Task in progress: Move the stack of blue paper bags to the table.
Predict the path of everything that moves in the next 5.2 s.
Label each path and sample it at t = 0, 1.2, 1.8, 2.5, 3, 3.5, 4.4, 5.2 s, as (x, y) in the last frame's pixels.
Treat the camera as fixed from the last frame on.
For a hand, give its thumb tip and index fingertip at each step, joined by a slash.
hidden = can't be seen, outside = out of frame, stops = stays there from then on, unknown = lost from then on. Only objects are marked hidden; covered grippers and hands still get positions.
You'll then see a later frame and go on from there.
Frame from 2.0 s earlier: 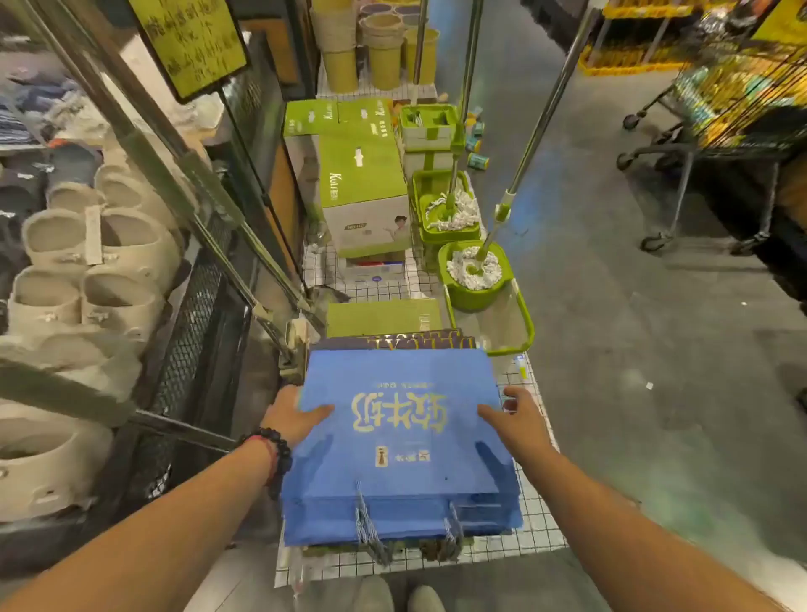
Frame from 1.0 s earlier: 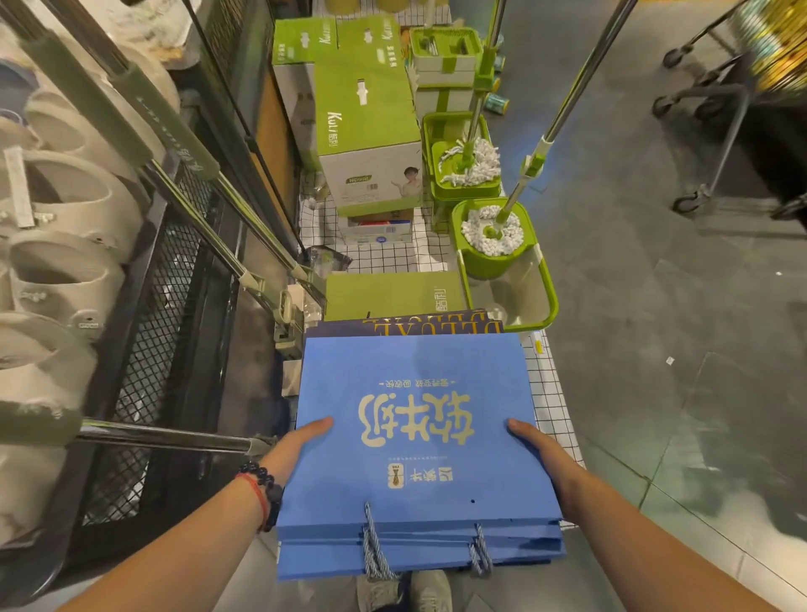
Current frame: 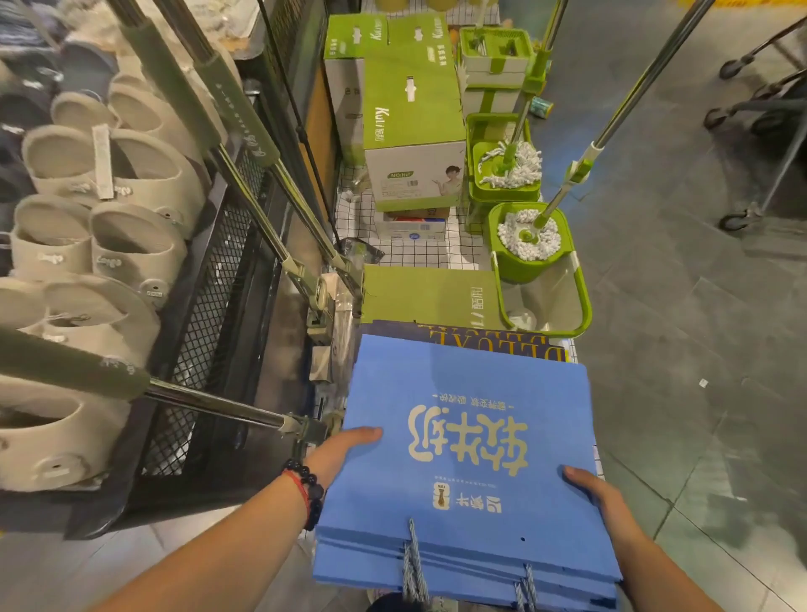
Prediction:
stack of blue paper bags: (469, 464) (453, 461) outside hidden hidden hidden hidden hidden
left hand: (387, 435)/(389, 433) (329, 452)/(348, 442) outside unknown
right hand: (556, 476)/(540, 477) (590, 471)/(556, 454) outside unknown

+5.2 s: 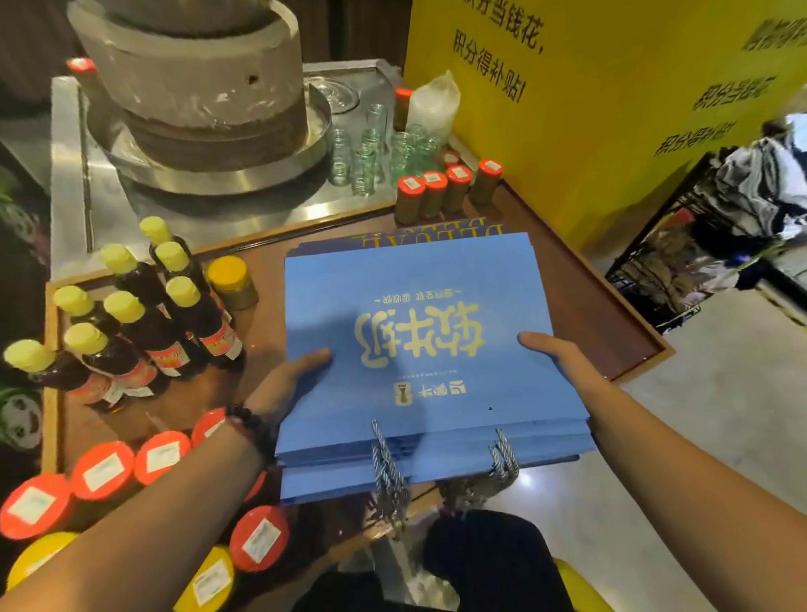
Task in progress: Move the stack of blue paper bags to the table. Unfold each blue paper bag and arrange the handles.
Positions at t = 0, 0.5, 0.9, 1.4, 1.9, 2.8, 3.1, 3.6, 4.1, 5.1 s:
stack of blue paper bags: (425, 356) (437, 346) (456, 353) (431, 369) (451, 393) (523, 394) stops
blue paper bag with rope handles: hidden hidden hidden hidden hidden (515, 371) (595, 355) (643, 346) (647, 357) (616, 348)
left hand: (333, 356)/(346, 351) (355, 362)/(361, 360) (378, 385)/(377, 381) (362, 381)/(342, 387) (383, 408)/(357, 406) (489, 396)/(454, 374) (564, 365)/(535, 362) (608, 306)/(604, 326) (595, 298)/(607, 312) (586, 310)/(574, 319)
right hand: (520, 340)/(500, 344) (502, 317)/(490, 320) (494, 317)/(485, 321) (466, 339)/(466, 347) (479, 342)/(465, 350) (569, 354)/(569, 340) (650, 314)/(652, 333) (699, 299)/(759, 297) (665, 342)/(663, 328) (682, 283)/(678, 287)

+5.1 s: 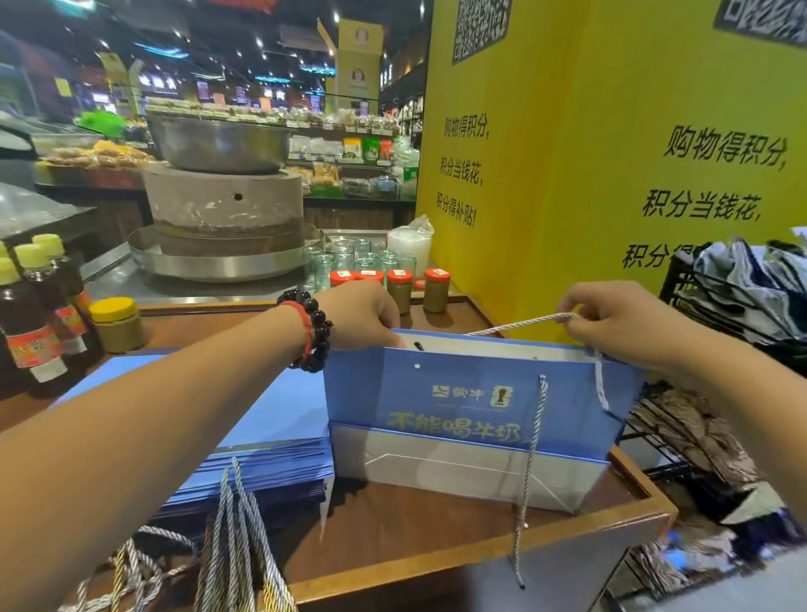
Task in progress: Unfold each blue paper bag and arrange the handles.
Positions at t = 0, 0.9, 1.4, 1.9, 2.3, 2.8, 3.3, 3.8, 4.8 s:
left hand: (407, 339)/(383, 346) (492, 338)/(498, 337) (522, 354)/(513, 348) (519, 356)/(511, 353) (521, 356)/(511, 357) (521, 358)/(513, 358) (527, 363)/(501, 364) (520, 356)/(512, 357) (517, 350)/(509, 339)
right hand: (563, 318)/(558, 324) (545, 313)/(552, 320) (540, 343)/(527, 320) (554, 349)/(538, 350) (541, 339)/(535, 329) (546, 347)/(531, 342) (542, 363)/(522, 340) (537, 347)/(506, 336) (524, 355)/(540, 357)

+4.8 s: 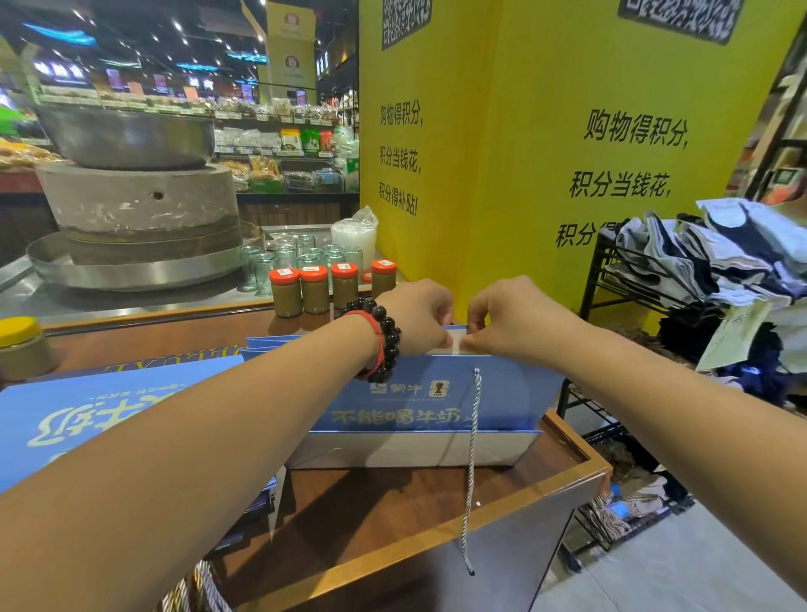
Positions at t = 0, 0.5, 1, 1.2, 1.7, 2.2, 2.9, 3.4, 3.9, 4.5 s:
blue paper bag with rope handles: (416, 404) (415, 406) (412, 393) (404, 383) (386, 341) (404, 333) (394, 347) (403, 305) stops
left hand: (454, 335)/(445, 325) (453, 336)/(444, 331) (451, 323)/(445, 322) (439, 315)/(437, 313) (363, 306)/(354, 326) (329, 325)/(326, 325) (332, 315)/(325, 320) (342, 322)/(334, 320) (340, 320)/(335, 318) (333, 316)/(333, 320)
right hand: (461, 339)/(476, 339) (464, 349)/(475, 348) (501, 336)/(516, 338) (502, 322)/(514, 324) (473, 285)/(484, 286) (474, 309)/(478, 313) (480, 468)/(480, 476) (386, 331)/(378, 324) (366, 318)/(361, 316) (346, 321)/(345, 323)

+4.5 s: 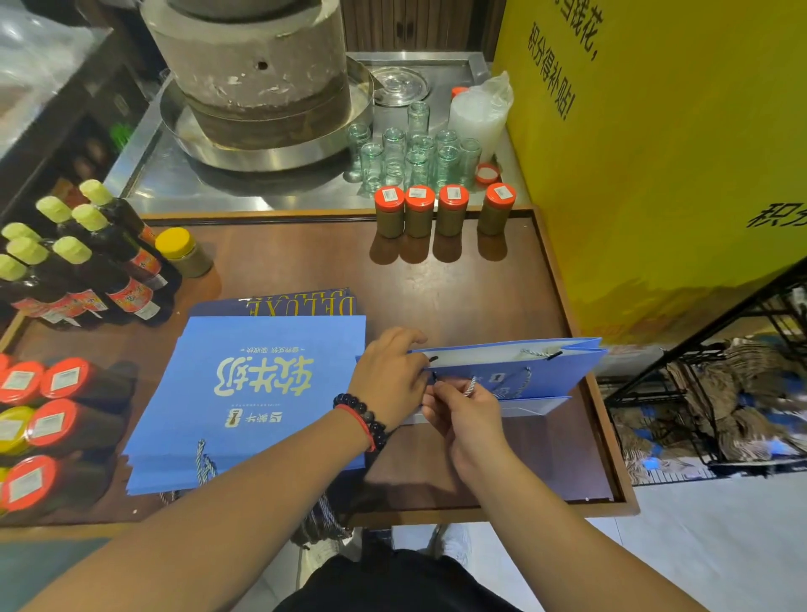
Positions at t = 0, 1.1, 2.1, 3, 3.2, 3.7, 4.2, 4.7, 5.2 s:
blue paper bag with rope handles: (489, 379) (481, 391) (478, 395) (494, 390) (494, 390) (491, 397) (491, 394) (501, 389) (486, 390)
left hand: (422, 371)/(421, 368) (425, 391)/(423, 386) (429, 390)/(417, 392) (432, 381)/(425, 384) (431, 383)/(426, 382) (426, 391)/(426, 390) (426, 390)/(418, 395) (425, 379)/(422, 377) (415, 375)/(418, 373)
right hand: (432, 382)/(431, 380) (497, 372)/(495, 397) (484, 345)/(473, 357) (611, 374)/(598, 364) (590, 395)/(578, 388) (530, 349)/(529, 362) (560, 312)/(563, 297) (435, 412)/(433, 388) (444, 453)/(451, 462)

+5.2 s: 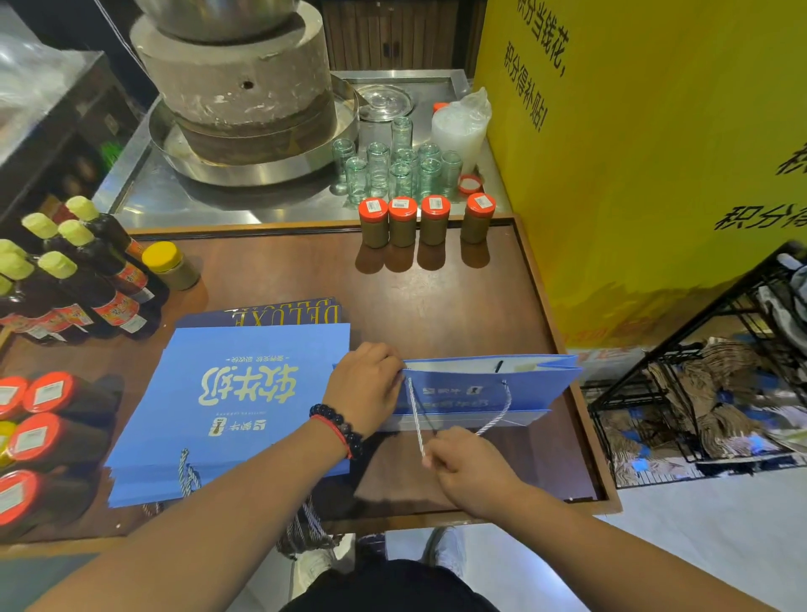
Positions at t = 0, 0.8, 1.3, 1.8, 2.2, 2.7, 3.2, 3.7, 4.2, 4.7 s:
blue paper bag with rope handles: (464, 391) (464, 381) (465, 364) (460, 379) (460, 380) (459, 381) (460, 369) (466, 305) (465, 293) (467, 295)
left hand: (395, 379)/(398, 376) (397, 363)/(402, 364) (412, 401)/(422, 397) (444, 471)/(439, 428) (440, 468)/(439, 430) (405, 462)/(404, 432) (407, 431)/(377, 411) (424, 351)/(395, 340) (437, 338)/(394, 325) (347, 363)/(335, 352)
right hand: (425, 455)/(432, 465) (530, 455)/(505, 429) (533, 407)/(513, 394) (467, 455)/(465, 431) (472, 467)/(473, 442) (526, 464)/(529, 431) (531, 425)/(538, 406) (531, 352)/(533, 353) (520, 336)/(529, 321) (394, 362)/(392, 351)

